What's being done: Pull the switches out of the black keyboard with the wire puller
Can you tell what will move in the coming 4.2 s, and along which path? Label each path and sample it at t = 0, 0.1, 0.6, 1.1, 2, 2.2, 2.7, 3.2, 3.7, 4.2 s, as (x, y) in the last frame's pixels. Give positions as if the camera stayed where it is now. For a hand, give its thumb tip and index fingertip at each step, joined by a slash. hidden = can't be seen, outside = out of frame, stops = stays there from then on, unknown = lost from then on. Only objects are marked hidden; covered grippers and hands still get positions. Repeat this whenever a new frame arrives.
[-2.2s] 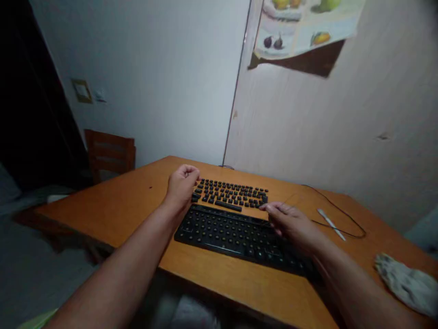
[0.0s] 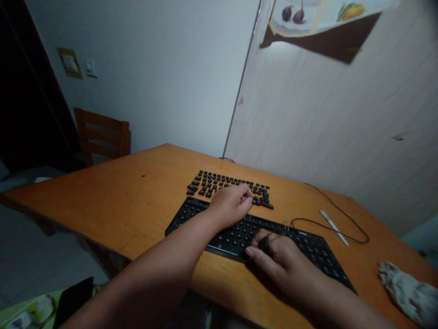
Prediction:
wire puller with black handle: (264, 244) (264, 244) (270, 243) (281, 235) (282, 224) (276, 225) (265, 206) (257, 204) (268, 200) (286, 230)
small black keycap: hidden hidden hidden (257, 252) (260, 215) (259, 218) (252, 209) (245, 206) stops
left hand: (250, 201)/(251, 203) (251, 202)/(251, 203) (251, 205)/(252, 207) (254, 207)/(254, 209) (261, 216)/(259, 212) (259, 219)/(259, 209) (236, 184)/(235, 181) (235, 185)/(236, 184) (236, 186)/(237, 186) (246, 195)/(245, 197)
right hand: (251, 251)/(254, 259) (250, 249)/(252, 255) (253, 244)/(259, 260) (261, 231)/(268, 243) (275, 221)/(266, 211) (267, 226)/(259, 221) (256, 210)/(254, 208) (250, 210)/(250, 210) (264, 196)/(263, 205) (273, 232)/(271, 235)

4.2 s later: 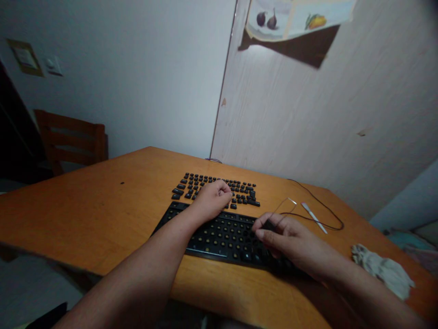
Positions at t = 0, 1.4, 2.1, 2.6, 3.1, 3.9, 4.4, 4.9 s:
wire puller with black handle: (270, 227) (265, 240) (279, 237) (264, 253) (268, 215) (259, 204) (252, 203) (250, 204)
small black keycap: hidden hidden hidden (249, 256) (247, 217) (246, 204) (242, 207) (240, 207)
left hand: (232, 196)/(231, 198) (243, 213)/(242, 217) (244, 215)/(243, 218) (239, 203)/(239, 204) (248, 212)/(247, 211) (234, 196)/(234, 195) (228, 191)/(229, 189) (228, 191)/(229, 189)
right hand: (257, 230)/(257, 233) (248, 241)/(257, 250) (264, 230)/(265, 246) (254, 258)/(253, 259) (253, 216)/(255, 223) (250, 209)/(250, 208) (247, 210)/(246, 210) (245, 210)/(244, 210)

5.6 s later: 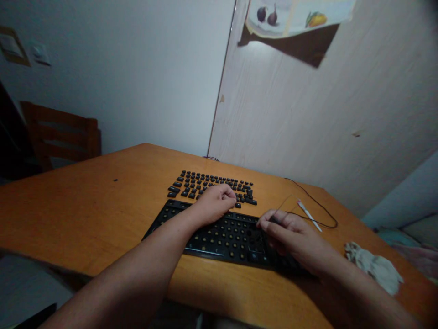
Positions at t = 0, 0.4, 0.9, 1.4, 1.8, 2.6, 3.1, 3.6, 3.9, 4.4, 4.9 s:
wire puller with black handle: (273, 220) (274, 237) (269, 241) (279, 240) (276, 241) (267, 244) (277, 241) (268, 263) (272, 256) (269, 228) (266, 224)
small black keycap: hidden hidden hidden hidden hidden hidden hidden hidden (251, 241) (248, 219) (247, 214)
left hand: (234, 204)/(235, 203) (234, 206)/(236, 206) (236, 208)/(238, 208) (245, 229)/(250, 228) (245, 234)/(250, 232) (246, 236)/(251, 233) (246, 239)/(251, 239) (245, 240)/(249, 242) (245, 241)/(250, 241) (249, 220)/(248, 216) (244, 213)/(244, 209)
right hand: (262, 222)/(261, 229) (261, 240)/(262, 243) (255, 245)/(258, 251) (257, 236)/(270, 250) (257, 238)/(267, 251) (256, 252)/(257, 259) (263, 245)/(263, 256) (263, 260)/(260, 262) (261, 255)/(263, 259) (252, 224)/(251, 224) (254, 220)/(251, 218)

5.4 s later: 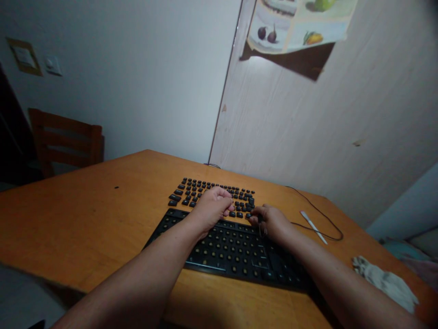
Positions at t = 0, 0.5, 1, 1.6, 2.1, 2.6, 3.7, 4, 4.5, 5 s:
wire puller with black handle: (261, 219) (258, 218) (263, 213) (296, 257) (290, 264) (283, 262) (301, 254) (280, 250) (283, 244) (272, 245)
left hand: (232, 203)/(232, 200) (233, 205)/(234, 202) (235, 205)/(235, 202) (239, 213)/(240, 210) (238, 213)/(239, 212) (240, 217)/(242, 216) (260, 241)/(257, 239) (259, 249)/(257, 239) (250, 242)/(253, 233) (252, 237)/(252, 230)
right hand: (252, 220)/(251, 218) (251, 219)/(249, 216) (253, 213)/(251, 211) (278, 264)/(283, 267) (275, 274)/(279, 277) (270, 269)/(270, 276) (280, 254)/(278, 260) (263, 249)/(257, 248) (268, 239)/(260, 237) (260, 240)/(253, 236)

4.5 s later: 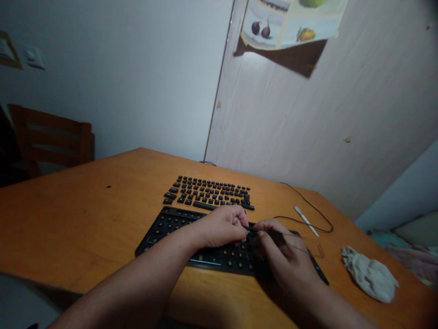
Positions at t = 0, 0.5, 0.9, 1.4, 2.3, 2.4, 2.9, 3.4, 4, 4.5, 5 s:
wire puller with black handle: (276, 238) (266, 239) (267, 216) (262, 213) (315, 215) (318, 215) (309, 205) (290, 209) (296, 218) (298, 217) (304, 221)
black keyboard: (227, 248) (227, 248) (227, 248) (227, 248) (227, 248) (227, 248) (227, 248) (227, 248) (229, 240) (234, 243) (236, 246)
small black keycap: (250, 228) (247, 227) (254, 214) stops
left hand: (245, 238)/(248, 229) (247, 232)/(247, 226) (226, 194)/(225, 192) (227, 195)/(226, 192) (222, 189)/(220, 190) (220, 188)/(218, 189) (235, 155)/(224, 157) (255, 205)/(251, 206) (256, 218)/(249, 224) (265, 216)/(251, 223) (262, 217)/(249, 224)
right hand: (262, 234)/(255, 232) (254, 235)/(248, 231) (260, 216)/(257, 214) (255, 218)/(252, 217) (301, 210)/(299, 215) (303, 208)/(304, 214) (306, 204)/(297, 200) (288, 211)/(282, 206) (295, 223)/(291, 227) (295, 223)/(294, 227) (299, 229)/(300, 236)

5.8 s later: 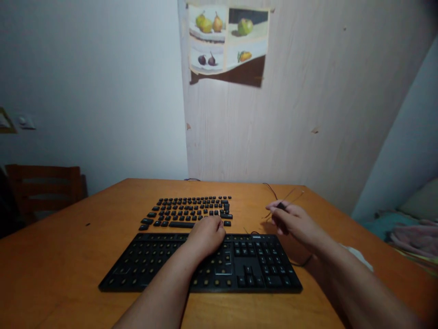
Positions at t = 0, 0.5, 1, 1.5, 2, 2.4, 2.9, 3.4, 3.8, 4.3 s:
wire puller with black handle: (281, 207) (250, 200) (242, 226) (241, 227) (242, 227) (243, 228) (238, 232) (241, 224) (243, 223) (250, 215)
small black keycap: hidden hidden hidden hidden hidden hidden hidden hidden (235, 239) (238, 229)
left hand: (221, 227)/(222, 233) (222, 228)/(222, 235) (222, 229)/(221, 235) (223, 229)/(221, 236) (223, 229)/(222, 236) (223, 229)/(222, 236) (224, 229)/(223, 236) (228, 231)/(223, 238) (227, 233)/(223, 238) (234, 229)/(234, 227)
right hand: (269, 208)/(268, 212) (239, 205)/(240, 208) (237, 234)/(235, 239) (235, 236)/(238, 245) (234, 236)/(238, 245) (235, 237)/(239, 246) (232, 243)/(237, 250) (231, 228)/(230, 231) (235, 225)/(238, 233) (239, 214)/(243, 222)

